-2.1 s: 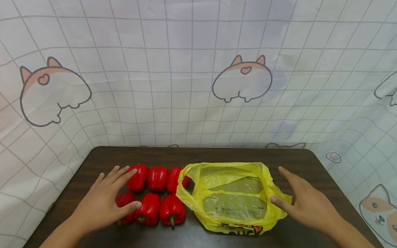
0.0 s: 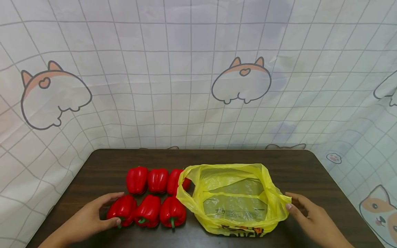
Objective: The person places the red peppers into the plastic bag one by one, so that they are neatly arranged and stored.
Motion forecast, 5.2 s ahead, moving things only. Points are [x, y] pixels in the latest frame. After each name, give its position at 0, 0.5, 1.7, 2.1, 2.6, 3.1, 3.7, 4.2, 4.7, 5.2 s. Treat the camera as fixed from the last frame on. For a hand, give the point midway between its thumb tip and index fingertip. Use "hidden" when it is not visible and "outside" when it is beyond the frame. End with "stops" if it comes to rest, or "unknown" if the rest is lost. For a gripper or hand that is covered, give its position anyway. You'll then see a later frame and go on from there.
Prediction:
red bell pepper: [123, 210] [122, 211] [122, 199] [135, 196] [148, 193] [156, 192] [165, 193] [176, 196] [184, 196] [193, 196]
left hand: [126, 202] [125, 204] [122, 194] [133, 191] [146, 188] [154, 186] [165, 189] [175, 190] [183, 191] [191, 191]

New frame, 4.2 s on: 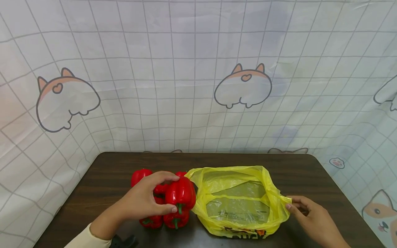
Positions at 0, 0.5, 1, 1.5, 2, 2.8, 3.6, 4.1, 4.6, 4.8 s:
red bell pepper: [181, 194] [188, 195] [196, 195] [204, 196] [210, 198] [215, 200] [216, 204] [216, 207] [212, 207] [211, 207]
left hand: [178, 190] [186, 191] [195, 191] [202, 193] [208, 194] [214, 196] [215, 201] stops

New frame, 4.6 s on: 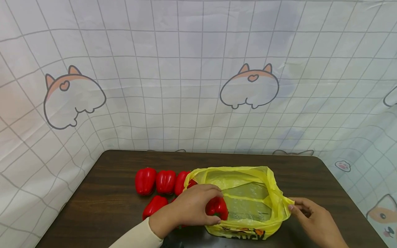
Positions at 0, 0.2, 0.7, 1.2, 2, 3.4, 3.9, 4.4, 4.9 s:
left hand: [220, 205] [220, 204] [201, 203] [178, 199] [157, 191] [145, 180] [146, 180] [145, 179] [146, 174]

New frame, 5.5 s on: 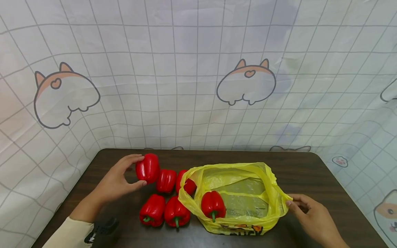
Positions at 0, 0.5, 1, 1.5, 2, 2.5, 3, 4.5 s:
red bell pepper: [148, 169] [156, 166] [165, 165] [178, 166] [187, 167] [197, 170] [205, 173] [211, 176]
left hand: [146, 168] [154, 167] [163, 166] [175, 166] [184, 168] [193, 170] [202, 172] [209, 175]

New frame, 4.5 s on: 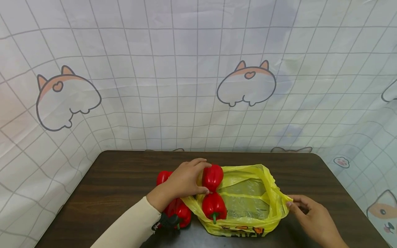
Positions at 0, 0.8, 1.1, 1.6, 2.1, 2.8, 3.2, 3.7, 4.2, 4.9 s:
red bell pepper: [154, 212] [154, 212] [154, 212] [154, 212] [154, 212] [154, 212] [154, 212] [154, 212] [154, 213] [155, 202]
left hand: [209, 176] [201, 178] [196, 181] [185, 186] [174, 190] [160, 198] [157, 201] [155, 204] [155, 206] [153, 196]

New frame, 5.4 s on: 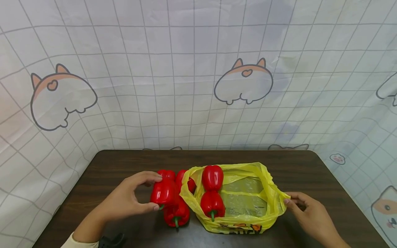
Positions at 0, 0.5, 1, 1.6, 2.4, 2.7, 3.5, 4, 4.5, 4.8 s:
red bell pepper: [165, 193] [180, 194] [192, 194] [208, 195] [226, 194] [231, 195] [236, 199] [237, 202] stops
left hand: [162, 190] [176, 191] [189, 191] [204, 192] [222, 192] [227, 194] [233, 196] [235, 200] [234, 202] [231, 200]

